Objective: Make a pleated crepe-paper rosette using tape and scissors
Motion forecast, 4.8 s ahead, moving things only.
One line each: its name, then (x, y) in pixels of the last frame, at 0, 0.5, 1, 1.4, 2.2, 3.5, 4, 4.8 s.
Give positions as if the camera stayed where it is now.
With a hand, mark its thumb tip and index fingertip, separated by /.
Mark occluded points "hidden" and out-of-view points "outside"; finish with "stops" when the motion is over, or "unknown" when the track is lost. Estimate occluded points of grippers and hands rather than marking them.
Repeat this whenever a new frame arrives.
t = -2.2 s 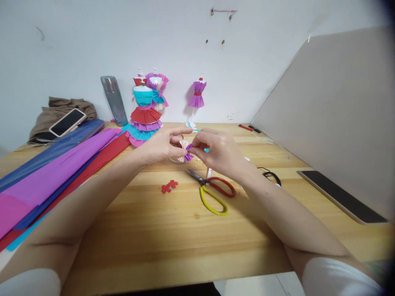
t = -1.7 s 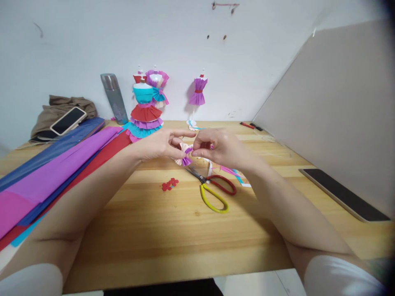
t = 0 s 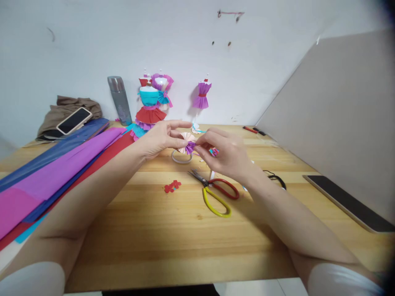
right hand: (191, 147)/(195, 152) (192, 147)/(194, 153) (195, 145)/(193, 149) (192, 147)/(192, 151) (193, 146)/(190, 146) (192, 150)/(190, 150) (191, 151)/(192, 150) (195, 146)/(189, 145)

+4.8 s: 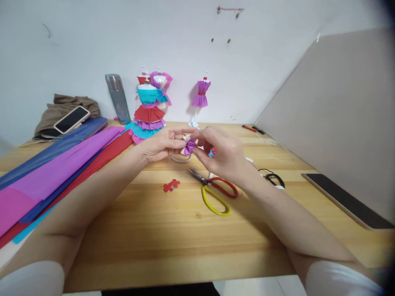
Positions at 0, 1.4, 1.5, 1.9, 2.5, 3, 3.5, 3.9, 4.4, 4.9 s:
right hand: (194, 145)/(188, 144) (199, 140)/(192, 125) (200, 141)/(193, 123) (196, 145)/(182, 142) (201, 141)/(194, 122) (198, 142)/(199, 118) (199, 143)/(195, 123) (196, 149)/(194, 124) (195, 144)/(187, 128) (188, 147)/(191, 121)

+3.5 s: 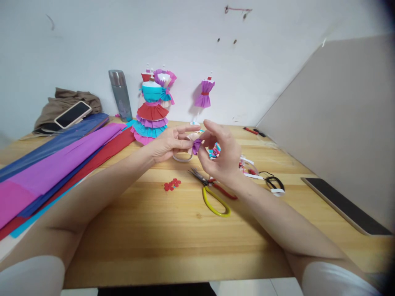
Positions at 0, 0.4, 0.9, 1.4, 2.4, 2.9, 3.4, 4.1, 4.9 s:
cream and purple pleated paper rosette: (194, 144) (194, 141) (193, 140) (192, 144) (194, 141) (193, 136) (190, 141) (190, 151) (194, 152)
left hand: (197, 145)/(202, 129) (196, 143)/(200, 126) (195, 143)/(199, 127) (194, 148)/(198, 126) (190, 132)/(190, 125) (195, 141)/(189, 124) (193, 143)/(191, 127) (195, 157)/(202, 130) (197, 156)/(208, 149)
right hand: (202, 143)/(201, 122) (200, 148)/(200, 123) (199, 144)/(192, 127) (191, 146)/(195, 120) (193, 142)/(198, 127) (187, 141)/(196, 127) (192, 142)/(193, 135) (198, 137)/(198, 130) (204, 137)/(205, 141)

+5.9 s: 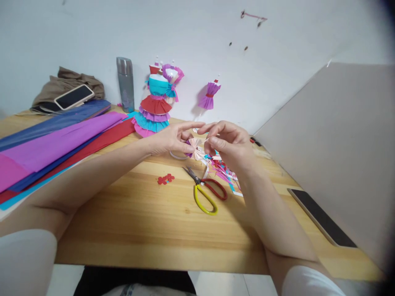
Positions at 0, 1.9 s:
right hand: (206, 138)/(211, 139) (198, 141)/(204, 143)

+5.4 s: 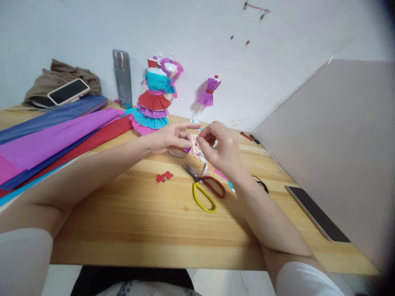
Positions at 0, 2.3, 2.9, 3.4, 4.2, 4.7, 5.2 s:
cream and purple pleated paper rosette: (193, 145) (187, 143) (185, 146) (185, 147) (185, 146) (186, 138) (190, 133)
right hand: (199, 139)/(202, 142) (196, 139)/(198, 143) (187, 146)/(197, 147) (189, 152)/(194, 145) (190, 149)/(198, 148) (194, 135)/(201, 139) (206, 133)/(200, 139)

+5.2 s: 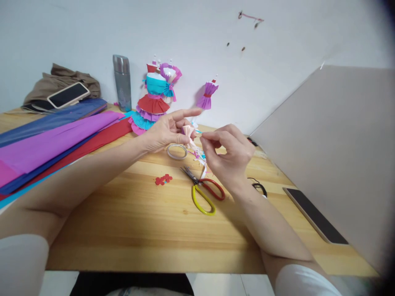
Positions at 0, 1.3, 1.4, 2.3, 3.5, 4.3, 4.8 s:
left hand: (194, 142)/(201, 112) (196, 144)/(198, 122) (196, 142)/(198, 122) (191, 136)/(193, 123) (194, 140)/(196, 128) (190, 136)/(193, 122) (188, 133)/(191, 121)
right hand: (205, 136)/(199, 142) (193, 146)/(192, 151) (193, 148)/(191, 150) (193, 141)/(189, 145) (199, 137)/(195, 142) (194, 141)/(187, 141) (199, 137)/(191, 137)

